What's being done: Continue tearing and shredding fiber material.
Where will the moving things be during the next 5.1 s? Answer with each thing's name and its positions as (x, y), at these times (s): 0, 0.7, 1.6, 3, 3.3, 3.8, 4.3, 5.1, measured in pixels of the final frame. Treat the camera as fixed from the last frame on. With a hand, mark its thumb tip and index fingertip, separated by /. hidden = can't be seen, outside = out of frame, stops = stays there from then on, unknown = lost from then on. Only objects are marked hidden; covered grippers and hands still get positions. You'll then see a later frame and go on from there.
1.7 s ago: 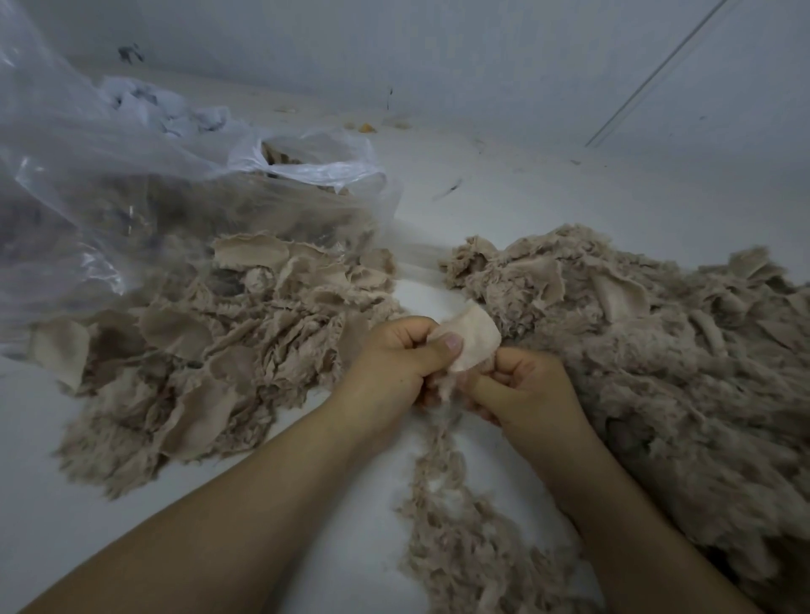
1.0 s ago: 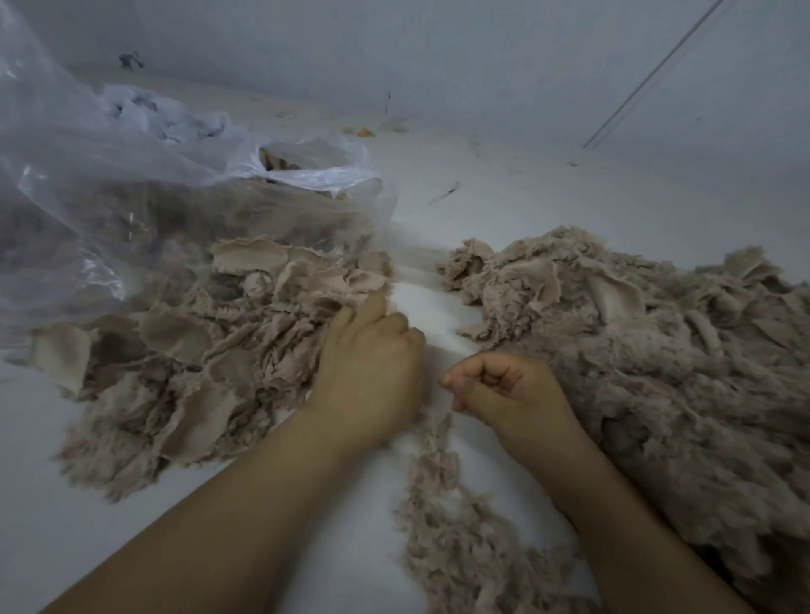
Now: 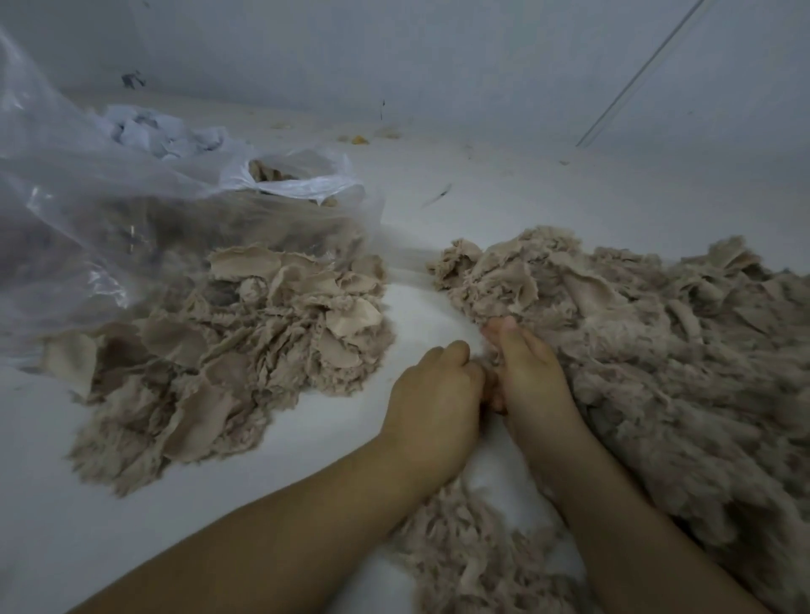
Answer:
small frayed beige fiber scrap: (489, 363) hidden (450, 352) (432, 344) (418, 332) (429, 336) (415, 325) (362, 329)
left hand: (470, 388)/(475, 392) (442, 348)/(463, 350) (436, 344)/(436, 360) (426, 321)/(436, 353) (414, 310)/(402, 333) (425, 317)/(423, 335) (402, 304)/(398, 325) (458, 379)/(475, 368)
right hand: (504, 317)/(479, 333) (457, 331)/(448, 350) (473, 334)/(467, 340) (436, 362)/(448, 383) (446, 339)/(442, 349) (451, 344)/(448, 362) (465, 343)/(459, 362) (512, 319)/(491, 333)

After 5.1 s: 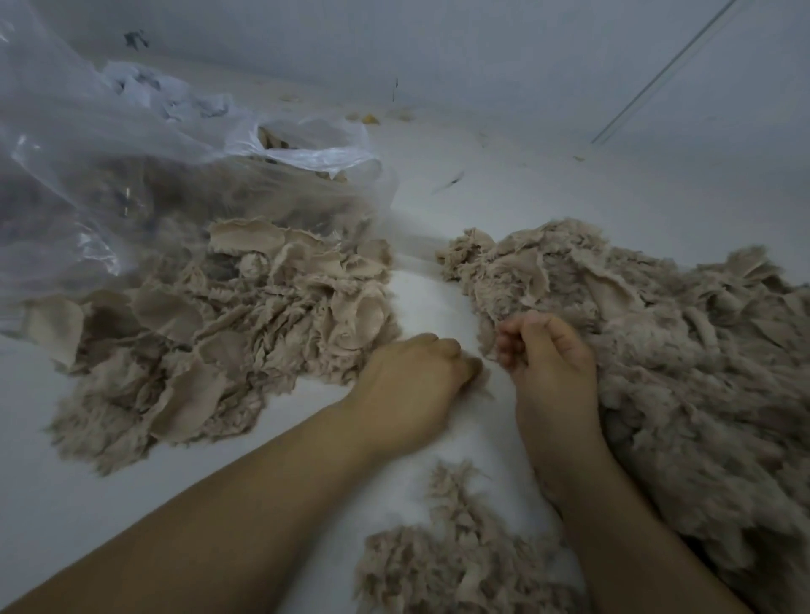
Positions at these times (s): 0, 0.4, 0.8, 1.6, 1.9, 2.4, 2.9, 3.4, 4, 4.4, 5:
ragged beige fiber scrap: hidden hidden (516, 308) (504, 316) (468, 347) (466, 342) (450, 348) (461, 350) (440, 335) (448, 324) (444, 322)
left hand: (463, 374)/(482, 363) (480, 356)/(492, 346) (485, 312)/(494, 315) (487, 327)/(496, 320) (448, 343)/(477, 339) (458, 354)/(455, 349) (431, 329)/(430, 338) (446, 335)/(447, 348) (431, 324)/(428, 334) (429, 318)/(425, 327) (430, 318)/(426, 327)
right hand: (525, 315)/(504, 328) (538, 316)/(515, 315) (525, 312)/(528, 285) (504, 325)/(511, 312) (489, 343)/(470, 309) (485, 365)/(471, 294) (487, 350)/(481, 299) (494, 330)/(479, 347) (506, 327)/(485, 326) (477, 336)/(461, 356) (450, 348)/(441, 381)

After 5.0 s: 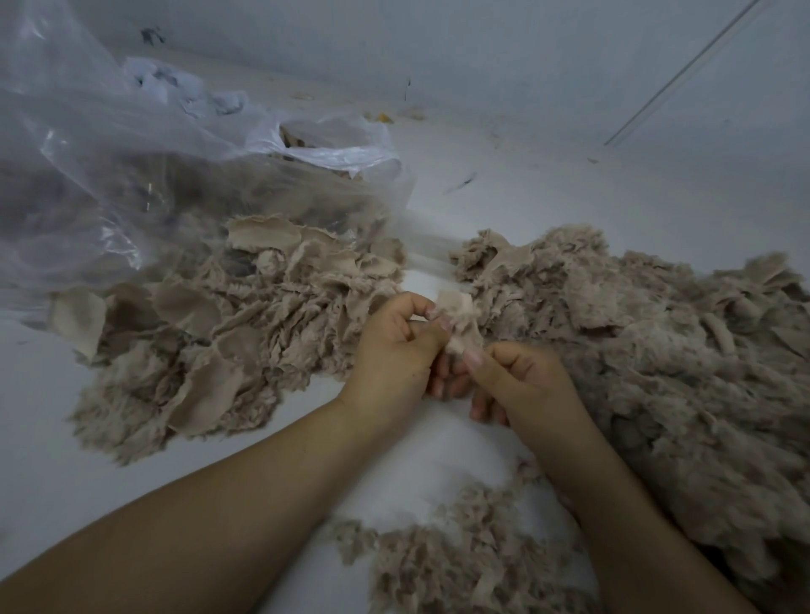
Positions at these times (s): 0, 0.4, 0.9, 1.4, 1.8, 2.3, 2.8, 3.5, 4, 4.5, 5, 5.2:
ragged beige fiber scrap: (461, 323) (488, 347) (444, 327) (466, 352) (470, 342) hidden hidden (378, 318) (378, 318) hidden hidden hidden
crumpled beige fiber strip: hidden hidden hidden hidden hidden hidden hidden (482, 401) (480, 351) (475, 360) (472, 353) (471, 344)
left hand: (445, 319)/(441, 328) (471, 340)/(465, 347) (423, 311)/(429, 325) (454, 326)/(455, 347) (448, 338)/(443, 337) (419, 353)/(426, 341) (489, 298)/(500, 248) (476, 406)/(484, 406) (455, 352)/(461, 347) (445, 351)/(432, 329) (458, 333)/(469, 334) (437, 330)/(446, 328)
right hand: (466, 349)/(455, 381) (476, 334)/(473, 357) (441, 406)/(425, 402) (475, 345)/(478, 331) (482, 343)/(487, 324) (496, 337)/(491, 316) (494, 334)/(490, 316) (508, 331)/(512, 291) (483, 344)/(479, 349) (463, 357)/(468, 355) (459, 348)/(452, 345) (470, 347)/(465, 353)

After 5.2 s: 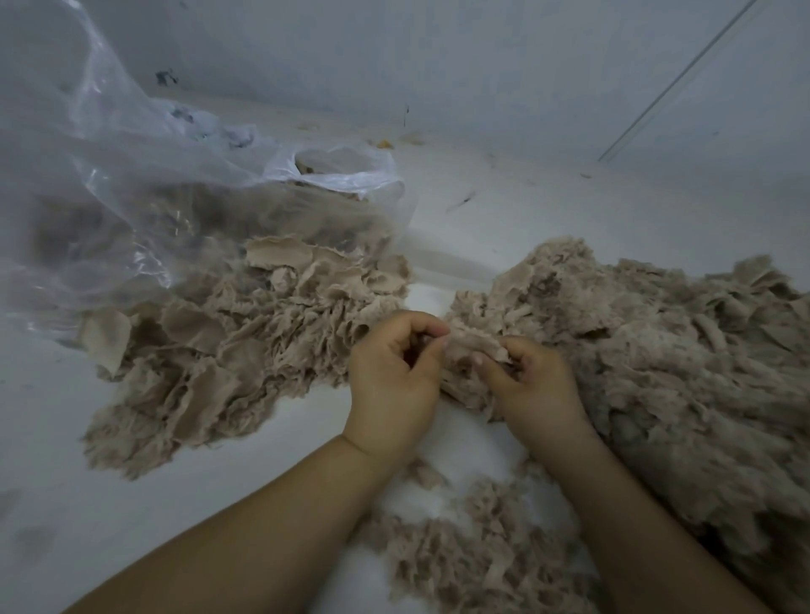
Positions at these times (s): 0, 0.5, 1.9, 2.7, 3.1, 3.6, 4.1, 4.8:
crumpled beige fiber strip: (475, 348) (451, 339) (446, 343) (371, 294) (366, 300) (361, 307) stops
fluffy beige fiber clump: hidden hidden hidden (435, 376) (435, 376) (482, 378) (479, 380) (464, 369)
left hand: (442, 335)/(450, 332) (435, 333)/(437, 348) (453, 333)/(454, 357) (369, 294)/(380, 292) (375, 346)/(370, 336) (457, 379)/(485, 367) (480, 380)/(466, 346) (459, 355)/(450, 374)
right hand: (474, 351)/(470, 357) (472, 355)/(479, 370) (476, 342)/(460, 379) (498, 333)/(472, 353) (466, 354)/(470, 346) (498, 354)/(486, 351) (501, 337)/(484, 342) (481, 362)/(450, 357)

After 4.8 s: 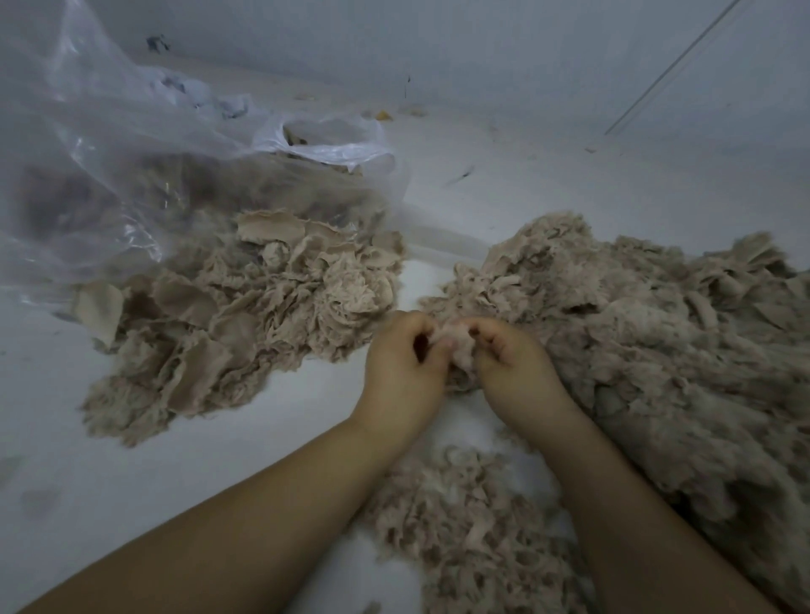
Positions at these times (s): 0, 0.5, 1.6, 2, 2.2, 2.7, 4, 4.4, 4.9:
fluffy beige fiber clump: (453, 344) (445, 326) (422, 325) (422, 340) (433, 344) (447, 344) hidden (340, 324) (340, 324)
folded beige fiber scrap: hidden hidden hidden hidden hidden hidden hidden (486, 357) (458, 329)
left hand: (450, 331)/(440, 349) (428, 310)/(439, 324) (408, 298)/(396, 327) (423, 305)/(417, 323) (439, 310)/(426, 330) (438, 305)/(437, 342) (339, 314)/(346, 314) (491, 355)/(476, 352) (440, 302)/(438, 327)
right hand: (472, 338)/(440, 332) (450, 356)/(432, 317) (481, 358)/(462, 315) (469, 325)/(472, 337) (450, 325)/(437, 354) (476, 320)/(460, 339) (507, 302)/(488, 329) (514, 300)/(494, 303) (483, 321)/(464, 316)

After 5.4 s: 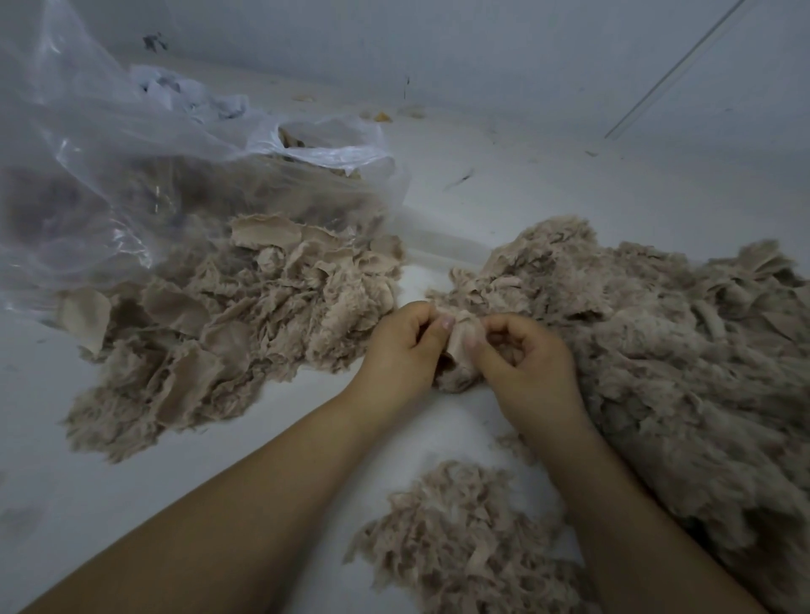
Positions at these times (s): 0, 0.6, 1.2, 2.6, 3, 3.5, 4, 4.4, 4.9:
folded beige fiber scrap: (461, 339) (459, 346) (457, 330) (465, 344) (467, 345) (468, 337) (470, 326) (365, 268) (349, 277)
flat beige fiber flake: hidden (454, 400) (454, 379) (424, 387) (419, 400) (426, 395) (446, 363) (438, 352) (446, 351)
left hand: (445, 314)/(443, 342) (442, 350)/(470, 323) (451, 322)/(456, 324) (454, 340)/(431, 357) (460, 361)/(435, 373) (460, 355)/(447, 354) (443, 320)/(438, 334) (344, 278)/(349, 263) (410, 312)/(435, 316)
right hand: (471, 325)/(465, 336) (470, 327)/(466, 345) (484, 318)/(443, 327) (488, 321)/(471, 345) (494, 315)/(487, 355) (495, 314)/(473, 338) (450, 347)/(447, 332) (455, 348)/(462, 369) (458, 340)/(452, 340)

